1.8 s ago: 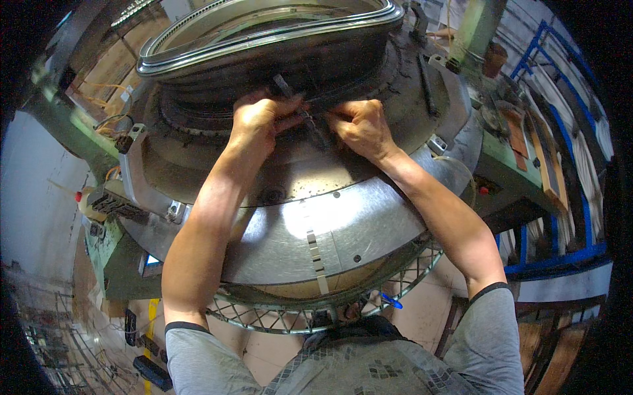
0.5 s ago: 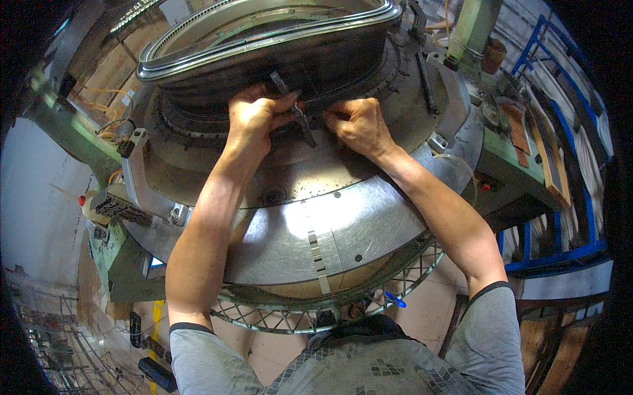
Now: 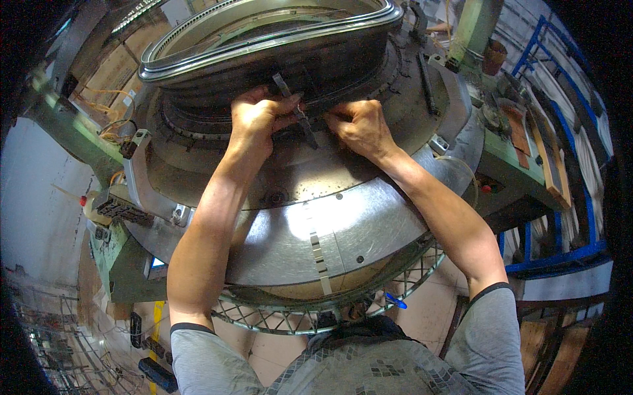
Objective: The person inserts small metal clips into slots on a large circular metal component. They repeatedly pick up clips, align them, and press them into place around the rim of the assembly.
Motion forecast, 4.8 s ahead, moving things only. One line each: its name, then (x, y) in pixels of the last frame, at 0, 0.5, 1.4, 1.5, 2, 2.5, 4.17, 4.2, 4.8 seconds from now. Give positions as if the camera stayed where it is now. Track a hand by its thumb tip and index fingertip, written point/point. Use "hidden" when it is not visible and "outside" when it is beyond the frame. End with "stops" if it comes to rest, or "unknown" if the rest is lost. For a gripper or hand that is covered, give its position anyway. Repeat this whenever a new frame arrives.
flat bunch of thin metal clips: (297, 110) (296, 109) (291, 103) (291, 103) (284, 97) (313, 98) (321, 82) stops
left hand: (295, 99)/(292, 90) (293, 96)/(289, 89) (289, 92)/(286, 86) (289, 93)/(285, 87) (284, 94)/(283, 85) (313, 97)/(311, 89) (294, 110)/(306, 99) stops
right hand: (331, 117)/(331, 116) (331, 129)/(336, 129) (308, 81)/(319, 77) (311, 73)/(323, 69) (315, 102)/(322, 99) (325, 124)/(323, 126) (329, 104)/(334, 112) stops

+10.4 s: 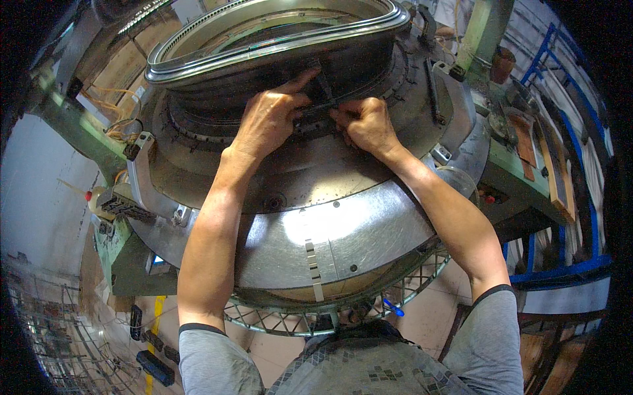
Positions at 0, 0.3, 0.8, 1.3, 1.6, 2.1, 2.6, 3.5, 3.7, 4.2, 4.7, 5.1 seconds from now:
flat bunch of thin metal clips: (325, 87) (325, 86) (326, 86) (326, 87) (326, 87) (326, 87) (326, 86) (321, 93) (323, 105) (317, 83) hidden hidden
left hand: (297, 109)/(302, 105) (295, 110)/(307, 104) (295, 111)/(307, 104) (296, 109)/(309, 103) (297, 111)/(308, 102) (294, 110)/(306, 103) (294, 111)/(308, 104) (282, 115)/(311, 86) (292, 114)/(316, 104) (279, 103)/(314, 67) (276, 104)/(295, 94) (271, 104)/(293, 98)
right hand: (334, 109)/(337, 118) (334, 109)/(338, 117) (334, 109)/(337, 116) (333, 109)/(336, 115) (334, 110)/(337, 113) (333, 110)/(335, 113) (335, 111)/(337, 112) (335, 120)/(338, 120) (345, 131)/(345, 130) (310, 91)/(322, 88) (317, 88)/(334, 79) (325, 75)/(314, 80)

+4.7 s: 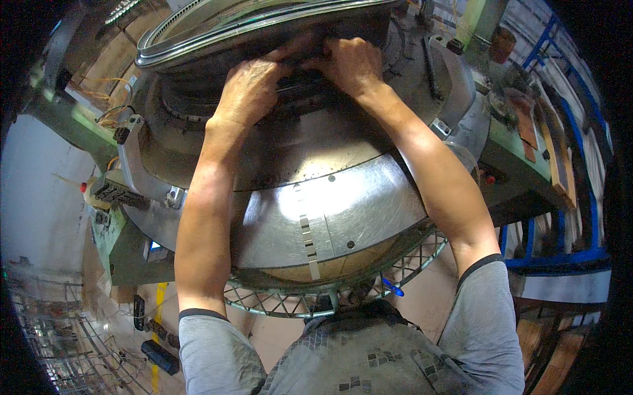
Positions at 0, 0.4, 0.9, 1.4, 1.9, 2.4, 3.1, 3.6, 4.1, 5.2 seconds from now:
flat bunch of thin metal clips: hidden hidden hidden hidden hidden hidden (467, 116) (322, 85) (317, 65) (317, 76)
small black-handled pick tool: hidden hidden hidden (301, 39) (306, 48) hidden hidden (285, 58) hidden (284, 56)
left hand: (269, 80)/(287, 70) (263, 80)/(285, 73) (266, 77)/(284, 68) (326, 49)/(323, 43) (325, 61)/(323, 55) (296, 65)/(292, 58) (302, 72)/(299, 67) (304, 69)/(296, 62) (315, 69)/(309, 61) (300, 66)/(297, 60)
right hand: (311, 63)/(328, 54) (318, 50)/(308, 56) (326, 50)/(312, 48) (332, 87)/(327, 78) (334, 90)/(331, 88) (371, 181)/(383, 151) (475, 116)/(475, 108) (324, 90)/(325, 91) (331, 93)/(330, 96) (342, 95)/(329, 95)

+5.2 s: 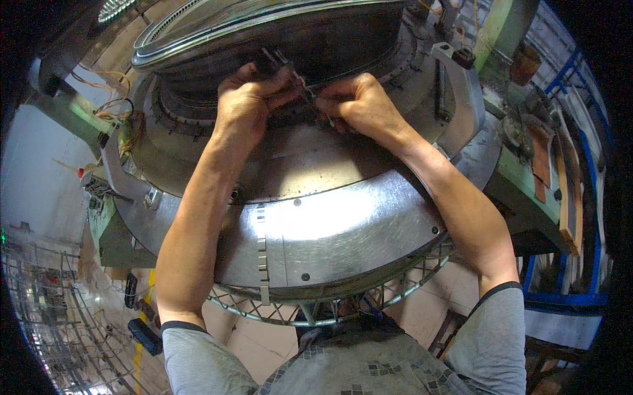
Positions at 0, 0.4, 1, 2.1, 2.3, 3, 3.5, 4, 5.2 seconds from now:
flat bunch of thin metal clips: (302, 84) (301, 89) (301, 92) (313, 79) (318, 72) (314, 69) stops
left hand: (283, 72)/(281, 65) (283, 73)/(280, 64) (278, 73)/(277, 65) (299, 81)/(298, 69) (298, 90)/(302, 77) (299, 97)/(304, 85) (298, 101)/(307, 90) stops
right hand: (329, 107)/(315, 106) (322, 107)/(313, 103) (320, 104)/(316, 100) (327, 105)/(319, 103) (328, 95)/(325, 93) (325, 92)/(323, 87) (326, 94)/(325, 91) (328, 95)/(327, 93) (332, 95)/(328, 93)

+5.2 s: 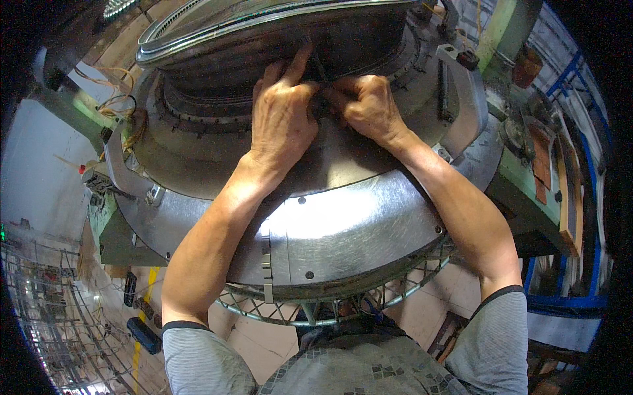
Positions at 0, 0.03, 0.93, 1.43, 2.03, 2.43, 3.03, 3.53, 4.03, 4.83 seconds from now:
flat bunch of thin metal clips: (320, 67) (320, 67) (321, 68) (320, 68) (321, 67) (320, 68) (320, 68) (319, 91) hidden hidden
left hand: (302, 103)/(314, 90) (302, 104)/(313, 91) (305, 103)/(314, 89) (303, 101)/(316, 88) (303, 104)/(315, 89) (304, 101)/(316, 89) (302, 104)/(313, 92) (297, 108)/(299, 100) (281, 82)/(283, 85) (275, 95)/(300, 51)
right hand: (336, 95)/(333, 93) (336, 95)/(333, 93) (330, 92)/(332, 92) (335, 95)/(333, 92) (330, 90)/(332, 90) (330, 90)/(332, 91) (332, 92)/(333, 91) (339, 115)/(342, 115) (308, 65)/(318, 64) (312, 67)/(331, 66)

